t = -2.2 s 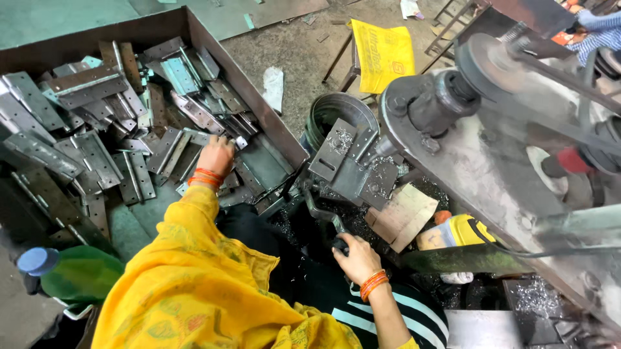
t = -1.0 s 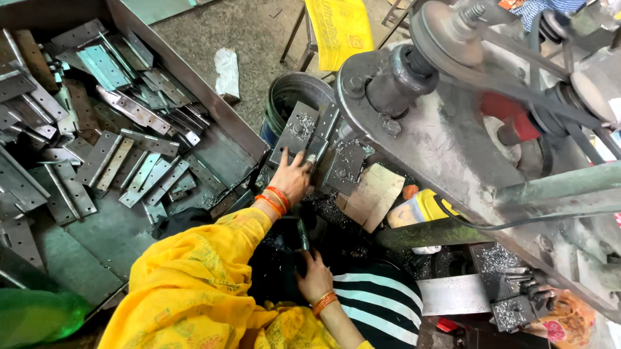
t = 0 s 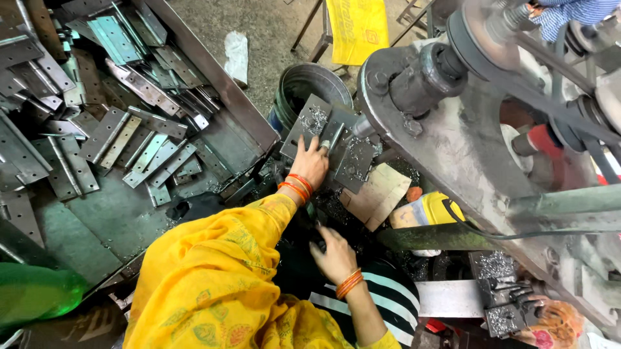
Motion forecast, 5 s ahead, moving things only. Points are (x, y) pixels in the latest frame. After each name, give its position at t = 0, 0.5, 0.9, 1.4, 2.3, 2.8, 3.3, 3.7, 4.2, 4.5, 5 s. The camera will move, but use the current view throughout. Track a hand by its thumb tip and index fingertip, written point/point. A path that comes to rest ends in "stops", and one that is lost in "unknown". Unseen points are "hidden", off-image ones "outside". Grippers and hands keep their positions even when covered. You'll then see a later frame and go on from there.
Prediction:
metal feed lever with black knob: (318, 239) (306, 255) (315, 245) (308, 254) (324, 231) (333, 239) (333, 239) (319, 240) (323, 234) (314, 248) (306, 257)
steel butt hinge: (334, 139) (337, 130) (338, 129) (346, 123) (334, 161) (355, 177) (331, 159) (335, 151) (332, 147) (333, 141) (331, 142)
left hand: (322, 165)/(320, 160) (327, 164)/(326, 152) (330, 160)/(329, 143) (334, 153)/(333, 135) (319, 185)/(319, 174) (333, 161)/(336, 151) (324, 187)/(322, 160) (320, 178)/(320, 161) (318, 168)/(316, 161) (321, 167)/(317, 160) (316, 169)/(317, 158)
right hand: (312, 248)/(318, 229) (301, 267)/(306, 247) (310, 254)/(318, 234) (303, 262)/(309, 241) (315, 234)/(323, 219) (360, 190)/(364, 182) (326, 195)/(328, 175) (312, 253)/(321, 227) (317, 240)/(323, 223) (306, 256)/(313, 235) (301, 267)/(308, 244)

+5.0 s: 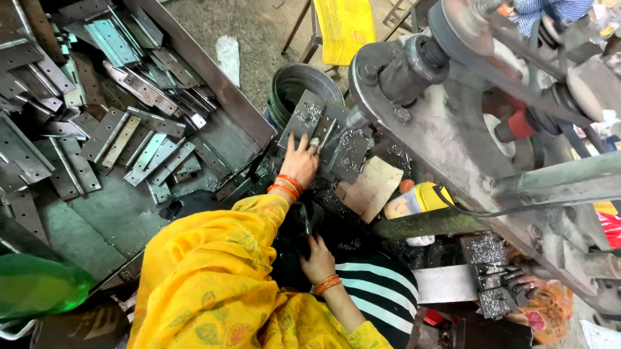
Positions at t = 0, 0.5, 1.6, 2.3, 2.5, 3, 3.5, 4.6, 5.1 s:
metal feed lever with black knob: (306, 247) (312, 236) (316, 240) (328, 215) (327, 215) (325, 217) (323, 217) (307, 245) (316, 231)
steel butt hinge: (327, 135) (338, 125) (345, 118) (336, 115) (336, 115) (336, 115) (336, 115) (343, 108) (337, 106)
steel butt hinge: (112, 138) (112, 138) (112, 138) (112, 138) (117, 126) (124, 135) (314, 134) (335, 133) (327, 128)
left hand: (313, 161)/(314, 151) (327, 148)/(326, 141) (336, 148)/(333, 131) (173, 166)/(160, 144) (160, 150)/(140, 132) (134, 155)/(126, 137) (297, 150)/(295, 131) (322, 167)/(326, 159) (321, 160)/(317, 154)
right hand: (301, 257)/(307, 235) (306, 245)/(312, 226) (310, 245)/(317, 227) (320, 218)/(323, 205) (319, 218)/(322, 205) (318, 220)/(321, 207) (318, 220)/(320, 208) (300, 250)/(305, 230) (311, 239)/(317, 221)

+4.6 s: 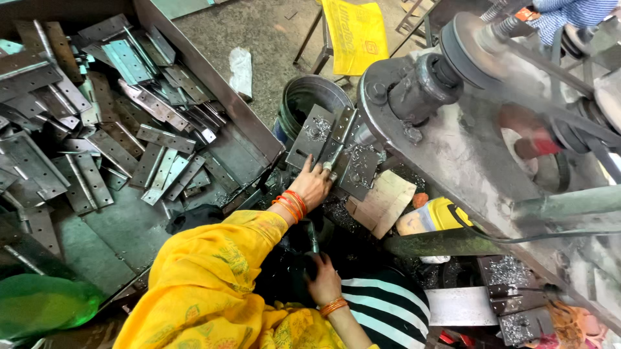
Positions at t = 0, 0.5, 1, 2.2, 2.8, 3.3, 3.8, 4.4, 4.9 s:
metal feed lever with black knob: (310, 266) (319, 252) (322, 250) (311, 262) (320, 241) (326, 237) (326, 234) (326, 236) (338, 246)
steel butt hinge: (332, 156) (328, 151) (334, 146) (340, 127) (332, 149) (336, 149) (331, 170) (332, 170) (340, 172)
left hand: (325, 185)/(329, 175) (323, 177)/(320, 171) (324, 175)/(323, 169) (329, 159)/(327, 150) (315, 200)/(310, 199) (330, 173)/(330, 157) (316, 201)/(310, 195) (318, 196)/(318, 186) (335, 180)/(333, 168)
right hand: (303, 271)/(308, 250) (314, 260)/(320, 241) (314, 258)/(321, 237) (304, 273)/(309, 251) (315, 249)/(320, 231) (322, 242)/(327, 226) (319, 240)/(323, 226) (319, 242)/(324, 227) (362, 200)/(375, 189)

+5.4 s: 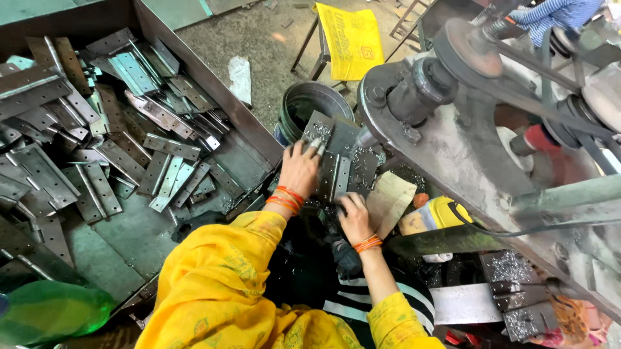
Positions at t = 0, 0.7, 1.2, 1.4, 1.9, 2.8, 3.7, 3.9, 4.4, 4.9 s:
metal feed lever with black knob: (341, 249) (315, 267) (324, 251) (312, 269) (321, 256) (313, 271) (326, 242) (327, 242) (323, 243) (327, 246)
steel butt hinge: (335, 177) (333, 163) (332, 152) (330, 150) (334, 147) (342, 140) stops
steel butt hinge: (160, 174) (160, 174) (160, 174) (160, 174) (160, 174) (160, 174) (160, 174) (155, 180) (190, 179) (326, 174)
left hand: (320, 165)/(320, 148) (325, 194)/(323, 177) (325, 175)/(322, 167) (323, 175)/(324, 161) (326, 173)/(325, 168) (334, 168)/(332, 150) (187, 195)/(175, 174) (184, 199)/(181, 185) (185, 189)/(176, 183) (314, 193)/(324, 174)
right hand: (341, 206)/(339, 195) (310, 275)/(314, 254) (320, 259)/(325, 239) (308, 277)/(316, 254) (317, 265)/(321, 246) (311, 276)/(316, 255) (321, 245)/(325, 232) (320, 246)/(324, 232) (318, 249)/(321, 237) (322, 250)/(326, 235)

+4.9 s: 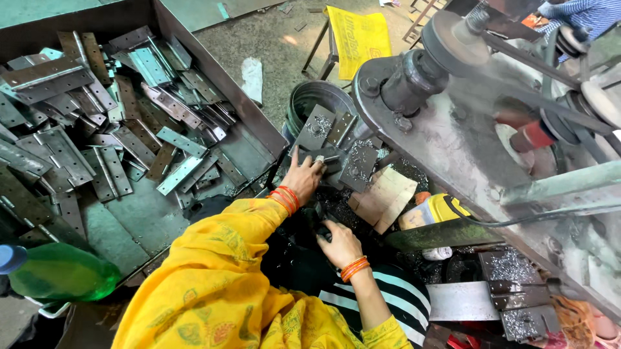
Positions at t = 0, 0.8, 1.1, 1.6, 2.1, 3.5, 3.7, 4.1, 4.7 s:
metal feed lever with black knob: (323, 232) (320, 238) (308, 261) (316, 249) (315, 256) (311, 261) (308, 252) (318, 242) (317, 239)
steel butt hinge: (342, 129) (341, 122) (342, 125) (342, 113) hidden hidden hidden hidden hidden
steel butt hinge: (323, 160) (328, 147) (327, 149) (326, 138) (325, 146) (329, 138) (328, 132) (328, 132) (331, 126)
left hand: (314, 183)/(324, 165) (319, 184)/(338, 167) (326, 188)/(333, 165) (326, 167)/(324, 162) (324, 171)/(321, 167) (327, 170)/(330, 153) (329, 171)/(327, 155) (329, 166)/(328, 153) (329, 159)/(328, 144)
right hand: (318, 237)/(323, 223) (315, 244)/(321, 228) (300, 268)/(304, 248) (312, 251)/(318, 235) (306, 258)/(315, 238) (304, 260)/(311, 241) (304, 258)/(313, 239) (312, 251)/(319, 231) (311, 248)/(318, 228)

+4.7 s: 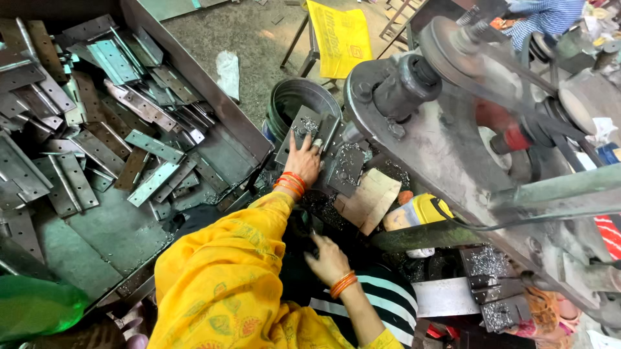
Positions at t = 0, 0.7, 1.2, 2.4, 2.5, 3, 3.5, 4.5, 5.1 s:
metal feed lever with black knob: (310, 246) (320, 236) (329, 248) (305, 259) (311, 250) (301, 261) (309, 252) (302, 261) (315, 244)
steel butt hinge: (328, 133) (329, 170) (351, 185) (326, 158) (327, 158) (326, 148) (329, 141) (335, 132) (327, 141)
left hand: (322, 164)/(320, 148) (315, 193)/(314, 183) (328, 172)/(329, 160) (313, 188)/(315, 167) (312, 182)/(315, 165) (313, 171)/(314, 157) (320, 165)/(320, 158) (328, 165)/(325, 146) (195, 181)/(187, 161)
right hand: (306, 256)/(313, 235) (312, 240)/(320, 224) (354, 197)/(359, 189) (299, 270)/(305, 247) (305, 262)/(310, 241) (295, 272)/(301, 248) (303, 264)/(308, 244) (296, 274)/(302, 254) (307, 248)/(310, 234)

